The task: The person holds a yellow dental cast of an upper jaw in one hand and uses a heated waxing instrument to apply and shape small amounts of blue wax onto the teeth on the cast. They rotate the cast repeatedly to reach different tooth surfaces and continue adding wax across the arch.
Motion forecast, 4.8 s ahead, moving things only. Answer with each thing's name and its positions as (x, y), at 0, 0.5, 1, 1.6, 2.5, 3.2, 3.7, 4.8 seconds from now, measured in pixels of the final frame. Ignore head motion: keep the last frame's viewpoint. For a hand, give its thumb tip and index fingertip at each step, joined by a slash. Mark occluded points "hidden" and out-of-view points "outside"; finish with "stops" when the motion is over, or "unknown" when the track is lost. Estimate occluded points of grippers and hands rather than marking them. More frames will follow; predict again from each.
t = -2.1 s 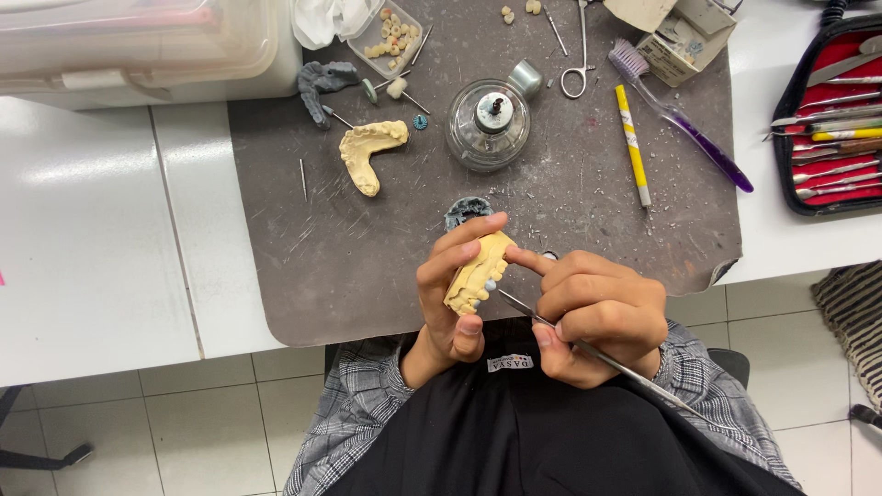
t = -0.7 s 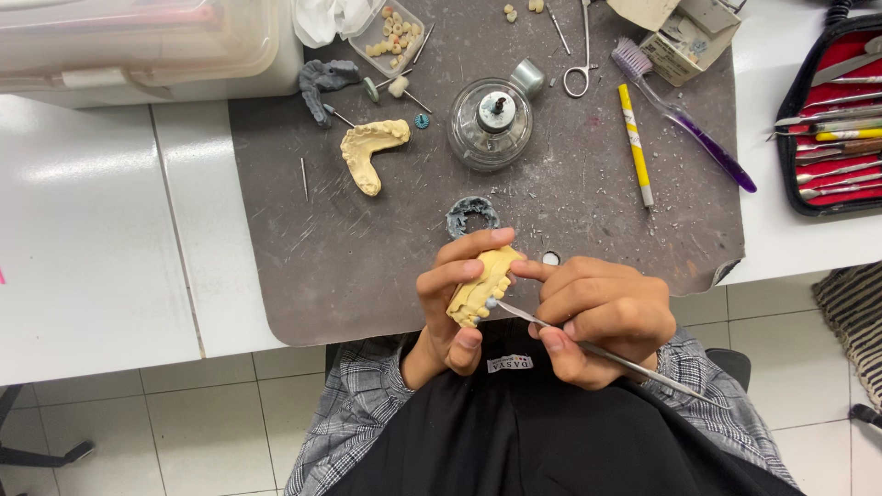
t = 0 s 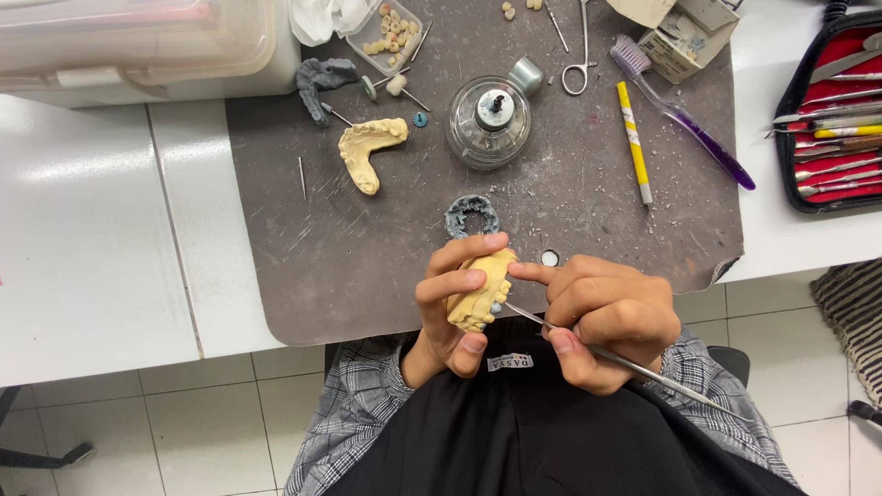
left hand: (480, 331)/(474, 272) (485, 336)/(477, 277) (487, 336)/(477, 280) (478, 332)/(469, 273) (475, 326)/(472, 262) (490, 325)/(480, 256) stops

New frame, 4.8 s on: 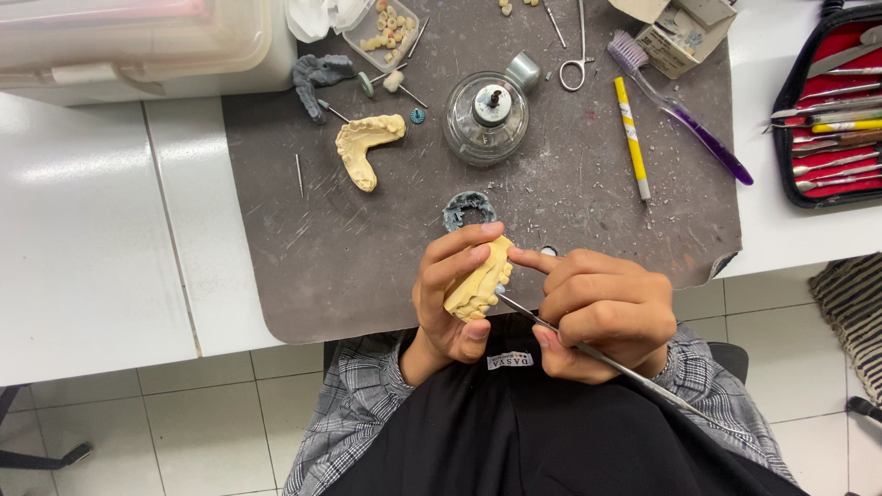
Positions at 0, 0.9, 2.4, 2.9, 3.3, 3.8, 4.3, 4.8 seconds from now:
yellow upper-jaw dental cast with blue wax: (480, 280) (478, 278) (468, 258) (452, 242) (449, 242) (445, 262) (466, 241) (468, 240)
metal double-ended wax spatula: (616, 365) (612, 365) (580, 215) (559, 187) (563, 191) (575, 202) (584, 307) (589, 317)
left hand: (485, 322)/(478, 246) (484, 322)/(477, 248) (415, 275)/(460, 220) (418, 258)/(448, 178) (414, 252)/(453, 181) (412, 270)/(455, 203) (432, 263)/(475, 186) (433, 258)/(478, 192)
right hand: (536, 322)/(561, 330) (532, 322)/(558, 329) (535, 165)/(556, 158) (531, 158)/(549, 149) (535, 165)/(549, 152) (540, 166)/(547, 140) (526, 282)/(555, 287) (526, 289)/(552, 298)

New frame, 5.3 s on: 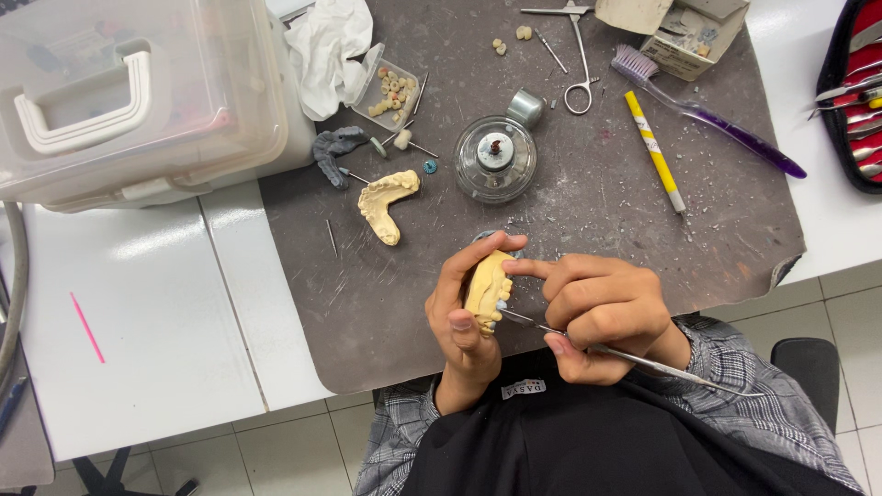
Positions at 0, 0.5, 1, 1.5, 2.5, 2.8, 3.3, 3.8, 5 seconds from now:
yellow upper-jaw dental cast with blue wax: (488, 291) (487, 292) (486, 293) (490, 297) (489, 301) (484, 299) (484, 301) (488, 301) (482, 319)
metal double-ended wax spatula: (626, 354) (626, 358) (626, 358) (622, 346) (622, 352) (618, 355) (618, 356) (637, 368) (681, 286)
left hand: (451, 317)/(495, 237) (448, 319)/(495, 239) (449, 316)/(493, 240) (458, 331)/(497, 251) (459, 334)/(493, 255) (442, 324)/(494, 253) (438, 318)/(498, 259) (467, 338)/(490, 249) (526, 361)/(447, 311)
right hand: (550, 329)/(573, 336) (552, 332)/(569, 339) (553, 337)/(569, 341) (557, 325)/(586, 328) (552, 328)/(576, 332) (544, 334)/(572, 334) (545, 335)/(573, 335) (562, 340)/(584, 348) (642, 240)/(671, 233)

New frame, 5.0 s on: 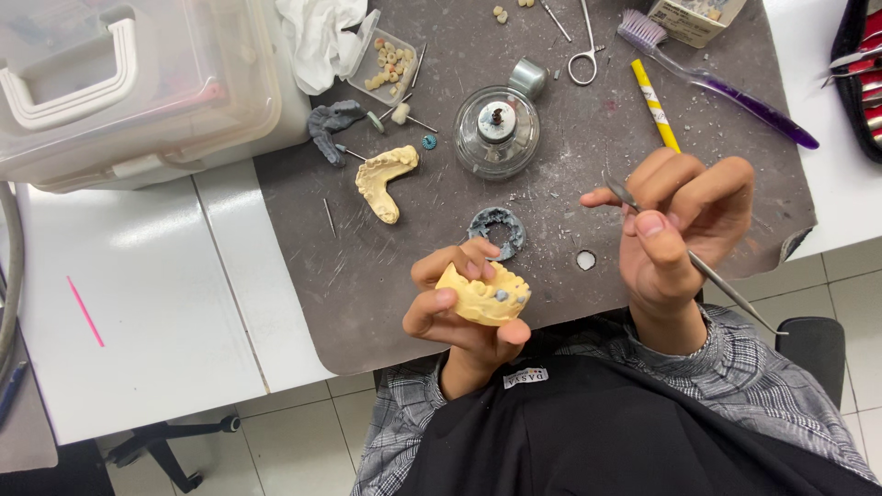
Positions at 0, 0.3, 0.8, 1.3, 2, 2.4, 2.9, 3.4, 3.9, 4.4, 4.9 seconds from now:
yellow upper-jaw dental cast with blue wax: (484, 295) (482, 300) (479, 293) (472, 275) (506, 284) (511, 283) (516, 290) (515, 299) stops
metal double-ended wax spatula: (689, 256) (679, 257) (647, 249) (636, 230) (583, 186) stops
yellow-handled carving knife: (661, 121) (661, 121) (661, 121) (661, 121) (709, 100) (751, 287) (701, 349) (705, 380) (693, 399) (692, 410) (722, 386)
left hand: (528, 337)/(447, 288) (540, 332)/(450, 311) (528, 317)/(440, 293) (465, 329)/(456, 219) (462, 322)/(521, 226) (479, 296)/(524, 235) (495, 306)/(531, 242) (496, 320)/(527, 249) (499, 324)/(523, 255) (505, 326)/(521, 252) (481, 319)/(518, 252)
right hand: (648, 212)/(679, 204) (634, 213)/(668, 204) (578, 247)/(590, 228) (606, 267)/(648, 257) (709, 161)/(715, 149) (624, 296)/(685, 268) (581, 320)/(632, 307) (576, 340)/(614, 339) (604, 351)/(568, 326) (591, 334)/(579, 321) (591, 334)/(621, 339)

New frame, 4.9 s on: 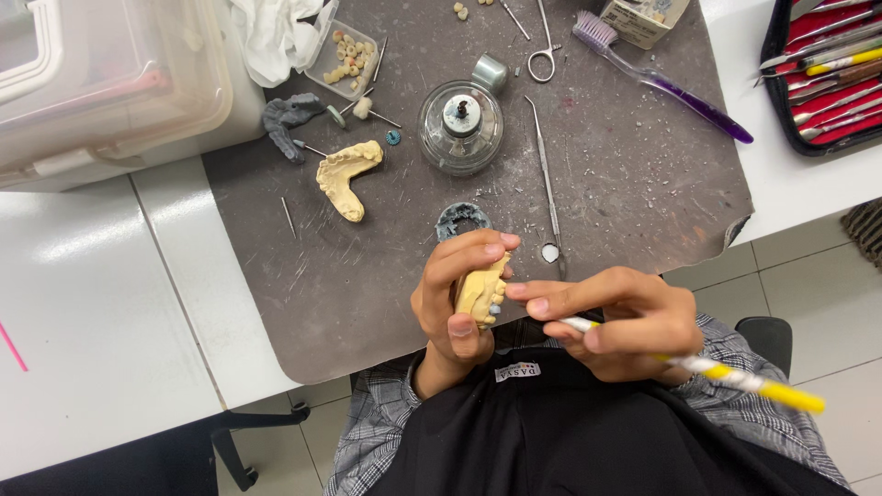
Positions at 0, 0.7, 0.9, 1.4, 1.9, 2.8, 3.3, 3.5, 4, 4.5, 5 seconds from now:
yellow-handled carving knife: (686, 362) (667, 360) (657, 373) (688, 332) (668, 340) (660, 311) (660, 325) (679, 314) (749, 272) (734, 326) (709, 365)
left hand: (453, 313)/(487, 245) (460, 317)/(491, 247) (459, 313)/(490, 243) (463, 323)/(470, 244) (471, 318)/(484, 234) (464, 314)/(484, 234) (471, 319)/(487, 237) (497, 330)/(481, 248) (505, 329)/(462, 260) (532, 336)/(486, 275) (543, 340)/(484, 279)
right hand: (561, 323)/(591, 326) (552, 329)/(569, 326) (561, 337)/(535, 313) (571, 329)/(621, 302) (550, 329)/(591, 313) (544, 321)/(585, 295) (544, 324)/(587, 305) (570, 331)/(610, 299) (630, 274)/(659, 240) (602, 350)/(634, 310) (569, 350)/(605, 320)

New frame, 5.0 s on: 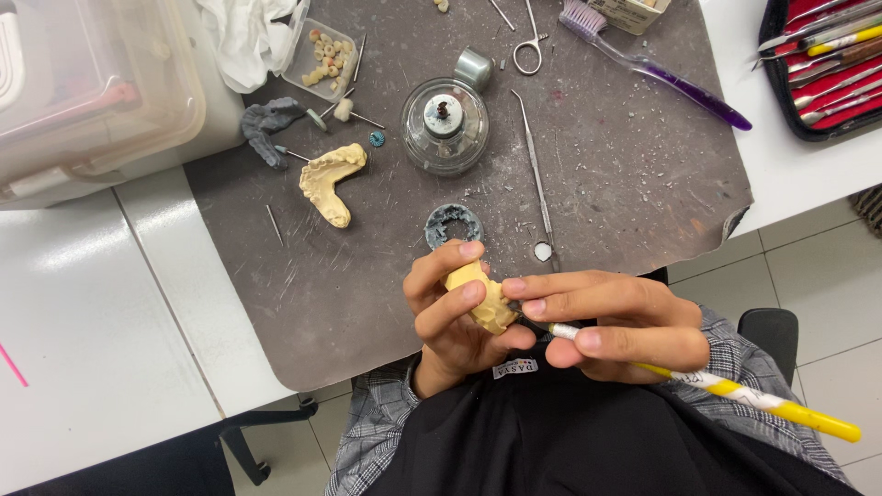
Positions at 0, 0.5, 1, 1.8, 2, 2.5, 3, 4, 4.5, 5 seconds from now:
yellow upper-jaw dental cast with blue wax: (482, 296) (481, 296) (480, 292) (483, 286) (485, 294) (498, 279) (547, 266) (504, 270) (507, 265) (511, 265)
metal double-ended wax spatula: (536, 176) (536, 176) (536, 176) (536, 176) (536, 176) (536, 176) (536, 176) (536, 176) (570, 159) (623, 127)
yellow-handled carving knife: (699, 379) (696, 378) (708, 348) (638, 355) (616, 332) (754, 262) (763, 279) (618, 99) stops
left hand: (535, 345)/(472, 286) (532, 338)/(470, 284) (524, 347)/(466, 272) (422, 317)/(494, 227) (412, 291)/(504, 235) (428, 224)/(540, 238) (569, 334)/(535, 208) (572, 313)/(477, 248) (580, 298)/(482, 244) (584, 279)/(491, 253)
right hand: (559, 358)/(594, 329) (557, 350)/(584, 330) (566, 346)/(585, 326) (587, 331)/(558, 294) (541, 293)/(531, 263) (676, 208)/(648, 200) (665, 269)/(664, 241) (554, 196)/(593, 186) (570, 176)/(582, 173) (593, 153)/(606, 115)

